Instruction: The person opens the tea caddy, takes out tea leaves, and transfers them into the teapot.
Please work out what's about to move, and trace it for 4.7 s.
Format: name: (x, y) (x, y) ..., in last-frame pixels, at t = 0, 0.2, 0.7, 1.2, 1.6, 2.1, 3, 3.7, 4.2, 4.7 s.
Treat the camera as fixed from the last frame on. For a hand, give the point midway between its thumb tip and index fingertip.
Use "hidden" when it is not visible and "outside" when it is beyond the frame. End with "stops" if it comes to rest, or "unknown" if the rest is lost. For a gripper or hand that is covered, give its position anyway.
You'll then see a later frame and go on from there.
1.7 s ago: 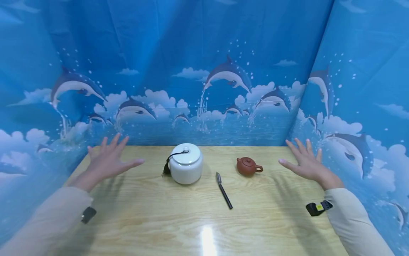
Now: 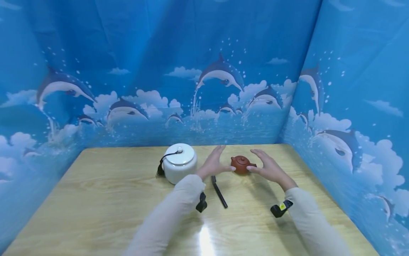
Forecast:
small red clay teapot lid: (241, 160) (241, 160) (241, 160) (240, 159) (240, 159) (240, 160) (254, 167) (257, 184) stops
left hand: (229, 156) (232, 158) (234, 162) stops
right hand: (249, 159) (247, 159) (243, 160) (242, 159) (242, 158) (242, 158) (255, 165) (258, 182) stops

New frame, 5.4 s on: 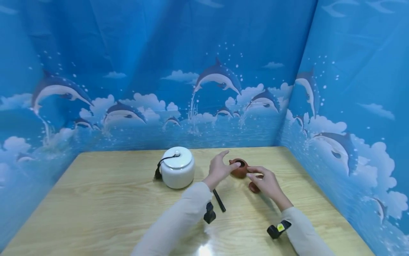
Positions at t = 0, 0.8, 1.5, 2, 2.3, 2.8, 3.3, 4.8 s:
left hand: (233, 156) (199, 141) (163, 156) (167, 163) (169, 162) stops
right hand: (247, 171) (220, 158) (191, 155) (178, 152) (175, 152) stops

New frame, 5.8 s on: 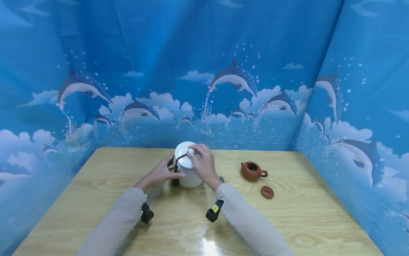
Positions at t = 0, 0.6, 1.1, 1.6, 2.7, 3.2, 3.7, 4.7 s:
white tea caddy lid with tassel: (187, 154) (200, 162) (206, 181) (205, 205) (210, 215) stops
dark long-handled tea scoop: (222, 180) (222, 180) (222, 180) (222, 180) (222, 180) (222, 180) (222, 180) (227, 195)
left hand: (181, 161) (175, 156) (174, 158) (178, 159) stops
right hand: (187, 151) (200, 158) (205, 178) (203, 203) (208, 214) (204, 212) (204, 211) (227, 199)

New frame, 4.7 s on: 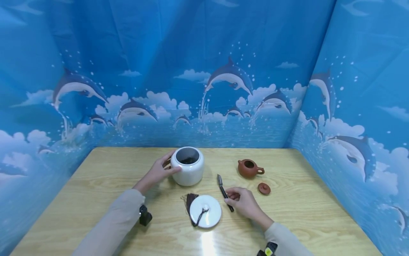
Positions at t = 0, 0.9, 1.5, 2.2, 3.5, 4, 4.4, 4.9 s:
dark long-handled tea scoop: (224, 193) (223, 191) (224, 190) (227, 177) (219, 159) (210, 152) (201, 151) (198, 152)
right hand: (224, 196) (226, 197) (228, 195) (232, 176) (226, 156) (215, 150) (205, 148) (199, 150)

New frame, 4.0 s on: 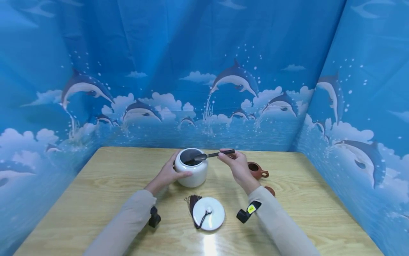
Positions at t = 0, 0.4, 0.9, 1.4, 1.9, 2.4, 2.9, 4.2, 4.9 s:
dark long-handled tea scoop: (214, 154) (205, 152) (202, 154) (200, 155) stops
right hand: (219, 152) (209, 149) (203, 151) (201, 152) (200, 152) (198, 155) (199, 157) (201, 156) (202, 154)

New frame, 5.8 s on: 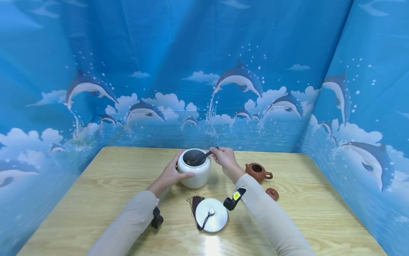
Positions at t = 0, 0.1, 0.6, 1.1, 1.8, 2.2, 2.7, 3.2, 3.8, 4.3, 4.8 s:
dark long-handled tea scoop: (205, 156) (207, 155) (208, 153) (210, 150) (219, 146) (232, 145) (249, 149) (267, 157) (276, 165) stops
scoopful of dark tea leaves: (194, 161) (194, 160) (196, 158) (196, 155) (204, 149) (217, 148) (234, 150) (252, 156) (261, 164) (259, 167) (259, 167)
right hand: (209, 150) (211, 149) (214, 147) (216, 144) (228, 139) (241, 139) (259, 143) (277, 152) (286, 160) (284, 162) (282, 161)

